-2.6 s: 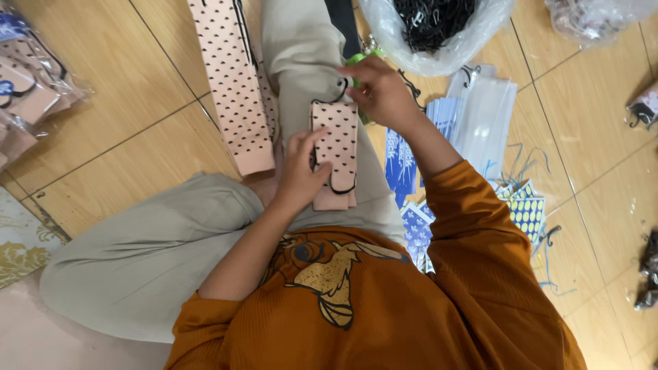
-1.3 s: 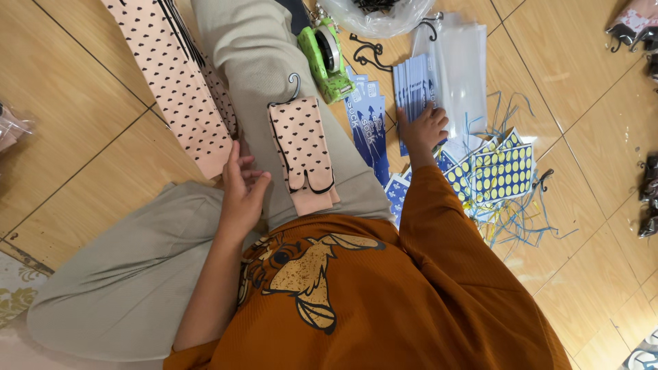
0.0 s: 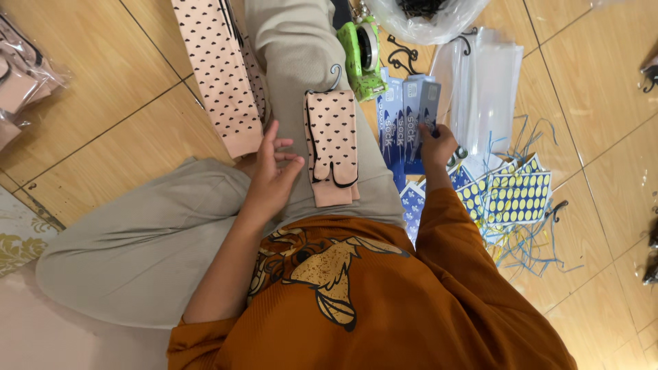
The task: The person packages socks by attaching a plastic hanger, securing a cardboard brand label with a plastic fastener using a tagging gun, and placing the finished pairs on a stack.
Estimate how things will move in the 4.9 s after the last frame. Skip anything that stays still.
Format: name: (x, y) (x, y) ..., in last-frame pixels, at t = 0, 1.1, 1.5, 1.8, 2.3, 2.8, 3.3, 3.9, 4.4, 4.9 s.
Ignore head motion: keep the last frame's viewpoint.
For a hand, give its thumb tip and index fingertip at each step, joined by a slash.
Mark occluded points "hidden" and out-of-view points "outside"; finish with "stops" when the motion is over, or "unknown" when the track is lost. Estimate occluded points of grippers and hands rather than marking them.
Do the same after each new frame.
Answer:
pink heart-patterned sock pair: (332, 146) (336, 155) (329, 157) (353, 128) (320, 105) (318, 108) (321, 107) (291, 141) (126, 125) (126, 125)
pink heart-patterned sock pair: (217, 57) (217, 57) (217, 57) (217, 57) (217, 57) (217, 57) (217, 57) (217, 57) (201, 58) (321, 83)
black plastic sock hanger: (333, 81) (333, 81) (321, 93) (336, 121) (358, 165) (356, 161) (357, 163) (209, 117) (85, 79) (85, 79)
blue cardboard sock label: (429, 111) (316, 130) (330, 133) (313, 147) (345, 139) (345, 141) (347, 140) (283, 134) (105, 105) (105, 105)
left hand: (299, 160)/(272, 123) (360, 178)/(344, 138) (315, 131)/(299, 116) (321, 144)/(320, 116) (332, 155)/(336, 151) (331, 139)/(335, 124) (331, 137)/(334, 125) (152, 173)/(121, 147) (224, 108)/(195, 84) (315, 193)/(327, 179)
right hand: (417, 126)/(427, 130) (329, 115)/(329, 90) (337, 127)/(341, 106) (361, 141)/(370, 111) (356, 134)/(351, 127) (343, 143)/(358, 107) (372, 96)/(372, 99) (254, 141)/(248, 123) outside outside

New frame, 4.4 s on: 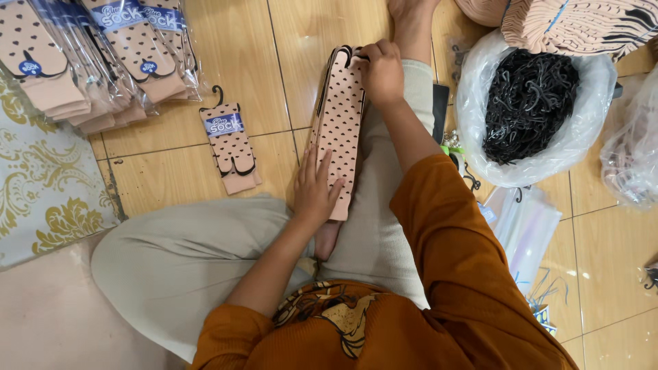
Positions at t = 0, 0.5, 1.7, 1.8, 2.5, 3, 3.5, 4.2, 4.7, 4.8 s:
pink heart-patterned sock pair: (339, 132) (442, 198) (426, 249) (423, 253) (425, 255) (426, 258) (460, 276) (476, 207) (443, 200) (442, 203)
black plastic sock hanger: hidden hidden (481, 181) (486, 179) (456, 210) (456, 210) (456, 210) (488, 254) (436, 248) (454, 257)
blue cardboard sock label: hidden hidden hidden hidden hidden (478, 235) (428, 215) (453, 217) (472, 219) (473, 221)
left hand: (343, 179)/(329, 151) (404, 289)/(413, 278) (436, 245)/(416, 205) (433, 248)/(431, 217) (431, 258)/(441, 236) (445, 275)/(446, 229) (446, 265)/(450, 252) (465, 233)/(465, 239) (441, 242)/(435, 244) (441, 242)/(435, 245)
right hand: (369, 62)/(363, 53) (496, 124)/(506, 134) (480, 188)/(477, 189) (483, 187)/(481, 185) (474, 206)/(469, 202) (469, 236)/(477, 245) (454, 222)/(458, 205) (477, 229)/(491, 233) (439, 249)/(445, 255) (456, 239)/(447, 239)

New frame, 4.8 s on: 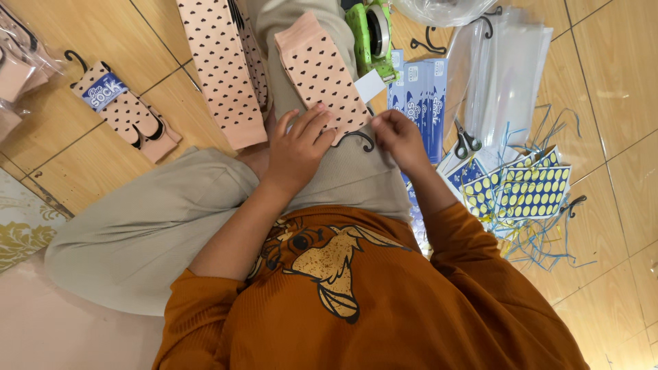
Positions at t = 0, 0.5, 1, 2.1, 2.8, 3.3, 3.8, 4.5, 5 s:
pink heart-patterned sock pair: (321, 79) (317, 76) (317, 73) (42, 118) (154, 102) stops
pink heart-patterned sock pair: (219, 57) (219, 57) (219, 57) (219, 57) (210, 43) (324, 123) (329, 131) (315, 150) (319, 141)
black plastic sock hanger: (359, 138) (358, 135) (361, 132) (13, 64) (135, 39) stops
black plastic sock hanger: (429, 43) (429, 43) (429, 43) (429, 43) (429, 43) (429, 43) (417, 33) (283, 83) (301, 80)
blue cardboard sock label: (369, 86) (337, 112) (342, 103) (35, 97) (146, 77) stops
left hand: (337, 127)/(331, 133) (328, 115)/(331, 105) (329, 110)/(330, 97) (65, 121)/(15, 115) (201, 101)/(207, 94) (295, 53)/(329, 75) (329, 105)/(321, 88) (287, 100)/(295, 114) (309, 129)/(316, 103)
right hand: (376, 115)/(372, 119) (342, 115)/(353, 112) (392, 70)/(393, 72) (152, 42)/(132, 14) outside (333, 106)/(325, 99) (423, 39)/(427, 36) (303, 91)/(298, 82) (317, 63)/(309, 66)

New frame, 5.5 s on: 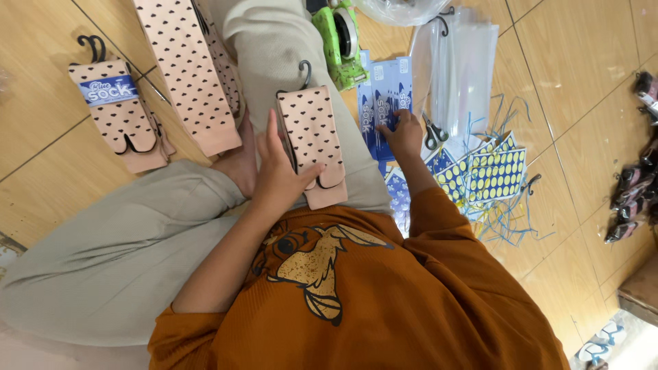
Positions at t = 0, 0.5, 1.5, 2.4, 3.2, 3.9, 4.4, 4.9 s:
pink heart-patterned sock pair: (313, 146) (314, 149) (296, 78) (292, 82) (167, 127) (116, 112) stops
pink heart-patterned sock pair: (186, 60) (186, 60) (186, 60) (186, 60) (186, 60) (159, 50) (298, 100) (310, 137)
black plastic sock hanger: (303, 79) (303, 79) (336, 136) (337, 139) (206, 87) (91, 42) stops
blue cardboard sock label: (401, 103) (363, 74) (353, 82) (317, 110) (155, 113) (104, 84) stops
left hand: (322, 162)/(273, 109) (278, 115)/(243, 73) (305, 129)/(309, 127) (308, 113)/(308, 101) outside/(14, 107) (129, 93)/(129, 80) (305, 167)/(315, 174) (304, 96)/(300, 86)
right hand: (378, 127)/(399, 115) (374, 91)/(371, 80) (350, 98)/(361, 73) (362, 81)/(366, 82) (152, 127)/(148, 109) outside (280, 8)/outside (445, 6)/(444, 5)

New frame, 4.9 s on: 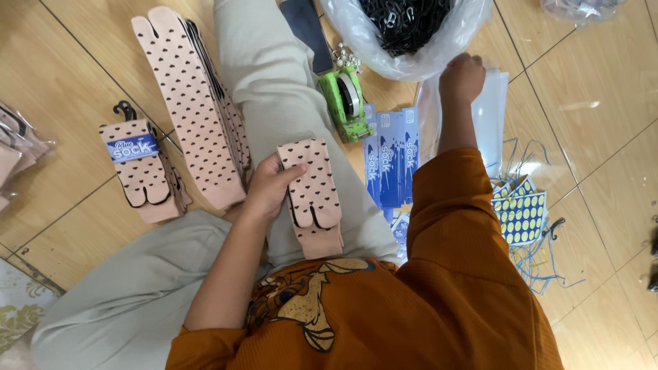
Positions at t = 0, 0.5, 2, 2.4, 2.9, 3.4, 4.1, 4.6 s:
pink heart-patterned sock pair: (313, 197) (311, 200) (312, 223) (311, 225) (312, 217) (308, 229) (308, 229) (324, 204)
black plastic sock hanger: (451, 72) (456, 66) (275, 172) (300, 172) (307, 157) (307, 157) (307, 157) hidden
blue cardboard sock label: hidden hidden hidden hidden (406, 152) (407, 154) (317, 163) (285, 210)
left hand: (305, 166)/(301, 155) (306, 188)/(289, 164) (312, 220)/(308, 194) (313, 222)/(305, 191) (342, 208)/(321, 168) (254, 205)/(237, 177) (251, 218)/(237, 191) (304, 207)/(287, 198)
right hand: (450, 65)/(449, 64) (461, 74)/(467, 72) (294, 155)/(279, 161) (326, 150)/(303, 161) (388, 179)/(398, 176) (385, 174)/(402, 166) (341, 164)/(336, 150) (333, 203)/(341, 188)

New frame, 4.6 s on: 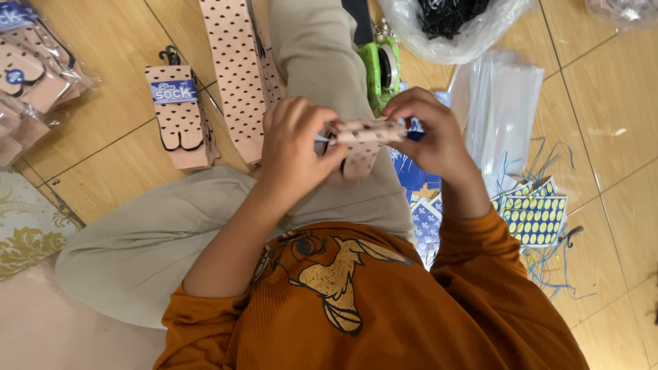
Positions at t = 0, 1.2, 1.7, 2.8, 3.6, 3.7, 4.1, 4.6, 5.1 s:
pink heart-patterned sock pair: (365, 139) (332, 104) (328, 100) (168, 116) stops
pink heart-patterned sock pair: (236, 68) (236, 68) (236, 68) (226, 63) (346, 157) (344, 155) (342, 156) (345, 151) (345, 159)
black plastic sock hanger: hidden (371, 158) (368, 157) (162, 53) stops
blue cardboard sock label: (327, 139) (354, 130) (349, 130) (162, 94) stops
left hand: (346, 139)/(332, 125) (341, 134)/(344, 124) (338, 134)/(344, 123) (217, 97)/(221, 92) (351, 118)/(350, 110) (349, 118)/(349, 109) (347, 114)/(347, 105) (347, 114)/(347, 104) (344, 153)/(315, 118)
right hand: (375, 137)/(385, 121) (398, 91)/(398, 95) (365, 127)/(368, 109) outside (408, 40)/(398, 32) outside outside outside (386, 70)/(382, 53)

